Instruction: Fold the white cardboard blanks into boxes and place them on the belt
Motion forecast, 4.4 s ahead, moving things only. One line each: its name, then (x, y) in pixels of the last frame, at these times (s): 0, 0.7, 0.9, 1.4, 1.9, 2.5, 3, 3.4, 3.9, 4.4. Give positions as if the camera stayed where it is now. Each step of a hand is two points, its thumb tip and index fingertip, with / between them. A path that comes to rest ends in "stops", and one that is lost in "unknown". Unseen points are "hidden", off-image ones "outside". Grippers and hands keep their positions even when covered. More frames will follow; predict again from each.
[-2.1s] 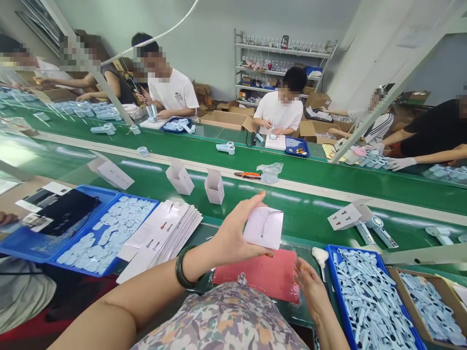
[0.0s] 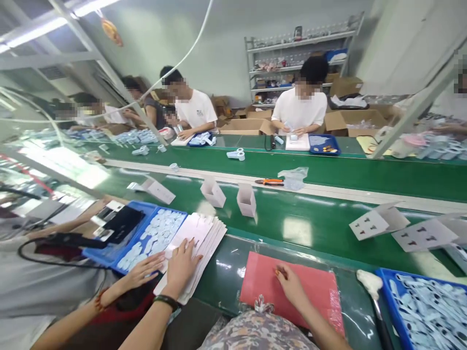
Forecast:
white cardboard box: (186, 248) (188, 253) (188, 255) (215, 290) (318, 327) (339, 307) (350, 322) (340, 304) (354, 319) (360, 335)
left hand: (194, 254)/(193, 243) (194, 267)/(199, 256) (194, 268)/(199, 258) (217, 262)/(222, 249) outside/(309, 298) (340, 331)/(323, 269) (338, 339)/(353, 311) (331, 325)/(335, 291) (340, 322)/(326, 293) (348, 313)/(331, 285)
right hand: (276, 272)/(275, 266) (213, 241)/(216, 241) (213, 237)/(218, 236) (245, 282)/(248, 270) (327, 307)/(320, 302) (367, 314)/(370, 285) (365, 316)/(347, 298) (355, 290)/(333, 265) outside/(353, 270) (334, 349)/(363, 290)

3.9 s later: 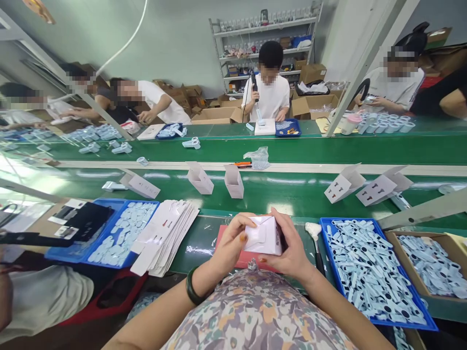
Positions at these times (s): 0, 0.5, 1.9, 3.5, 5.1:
white cardboard box: (261, 235) (262, 242) (256, 226) (324, 182) (324, 182)
white cardboard box: hidden hidden hidden (158, 232) (219, 266)
left hand: (251, 238)/(252, 228) (262, 235)/(259, 224) (253, 218)/(256, 201) (167, 229)/(161, 226) (218, 285)/(235, 244)
right hand: (257, 258)/(270, 208) (253, 260)/(266, 215) (251, 243)/(260, 206) (304, 204)/(319, 201) (234, 273)/(239, 266)

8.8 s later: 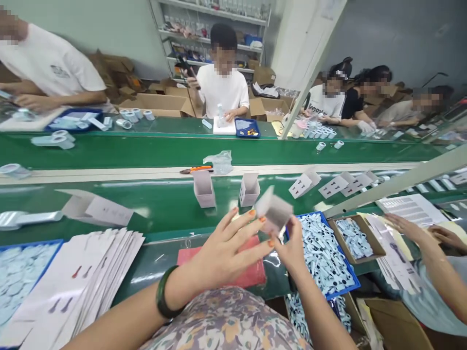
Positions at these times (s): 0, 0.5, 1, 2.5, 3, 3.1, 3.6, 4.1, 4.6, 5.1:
white cardboard box: (274, 211) (279, 181) (299, 186) stops
white cardboard box: hidden hidden (65, 292) (215, 299) (200, 265) (202, 264) (196, 271) (197, 280) (199, 292) (209, 292)
left hand: (249, 249)/(270, 245) (167, 259)/(172, 238) unknown
right hand: (269, 230)/(283, 213) (270, 192)/(284, 191) (253, 233)/(254, 230) (216, 282)/(218, 283) (213, 277)/(211, 266) (216, 277)/(213, 280) (206, 259)/(206, 236) (205, 270)/(199, 266) (202, 323)/(216, 257) (213, 320)/(221, 262)

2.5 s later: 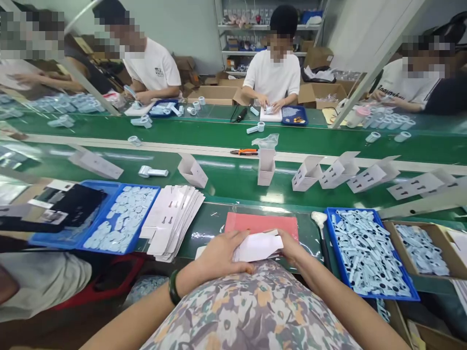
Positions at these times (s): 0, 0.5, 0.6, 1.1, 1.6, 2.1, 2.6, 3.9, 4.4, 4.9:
white cardboard box: (258, 247) (252, 214) (254, 214) (248, 218) (251, 222) (257, 223) (265, 227) (232, 189) (264, 168) (271, 164)
left hand: (247, 265)/(248, 229) (257, 239)/(243, 200) (259, 239)/(243, 198) (254, 238)/(241, 202) (250, 238)/(252, 216) (248, 219)/(248, 219) (264, 223)/(266, 210) (249, 199)/(261, 203) (179, 216)/(167, 202) (168, 220)/(171, 212)
right hand: (259, 234)/(260, 237) (264, 222)/(262, 216) (267, 222)/(263, 225) (259, 210)/(258, 194) (258, 216)/(253, 213) (260, 244)/(272, 203) (266, 246)/(276, 208) (248, 208)/(257, 184) (254, 181)/(267, 178) (243, 197)/(248, 197)

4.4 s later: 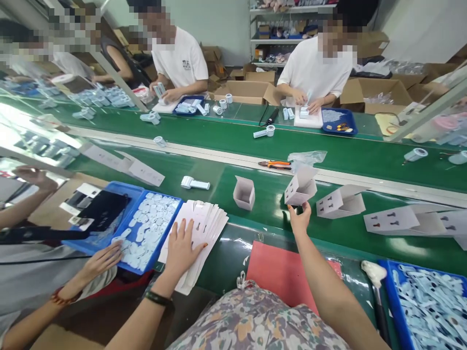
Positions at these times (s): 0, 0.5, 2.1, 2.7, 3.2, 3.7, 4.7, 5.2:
white cardboard box: (301, 187) (318, 187) stops
white cardboard box: (188, 233) (188, 233) (294, 298) (323, 320) (339, 334) outside outside outside
left hand: (204, 238)/(193, 220) (194, 243)/(196, 231) (296, 340)/(286, 268) (328, 344)/(317, 282) (328, 347)/(334, 308) outside/(323, 298) (354, 326)/(350, 299) (341, 310)/(331, 260)
right hand: (290, 204)/(305, 200) (278, 226)/(280, 221) (316, 283)/(304, 281) (350, 327)/(346, 300) (351, 340)/(339, 322) outside/(366, 291) outside/(387, 316) outside/(387, 313)

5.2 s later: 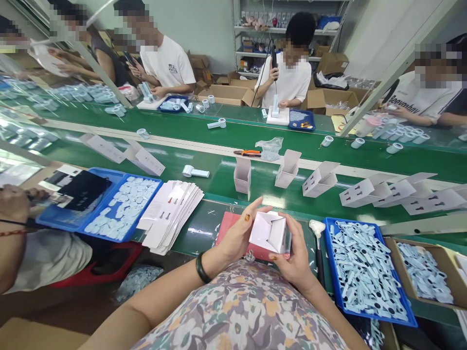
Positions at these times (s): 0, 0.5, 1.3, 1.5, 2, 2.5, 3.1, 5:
white cardboard box: (269, 233) (261, 223) (273, 203) (283, 201) (276, 171) (283, 176) stops
white cardboard box blank: hidden hidden (164, 209) (164, 209) (164, 209) (164, 209) (164, 209) (207, 236)
left hand: (253, 214)/(263, 200) (246, 211)/(259, 196) (256, 216)/(259, 208) (255, 220)/(256, 212) (183, 216)/(178, 202) (173, 220)/(176, 211) (168, 230)/(172, 218) (202, 226)/(211, 213)
right hand: (269, 255)/(282, 215) (281, 240)/(282, 206) (277, 214)/(287, 208) (281, 209)/(301, 206) (268, 183)/(284, 180) (241, 214)/(242, 212) (208, 184)/(208, 175) (215, 247)/(223, 239)

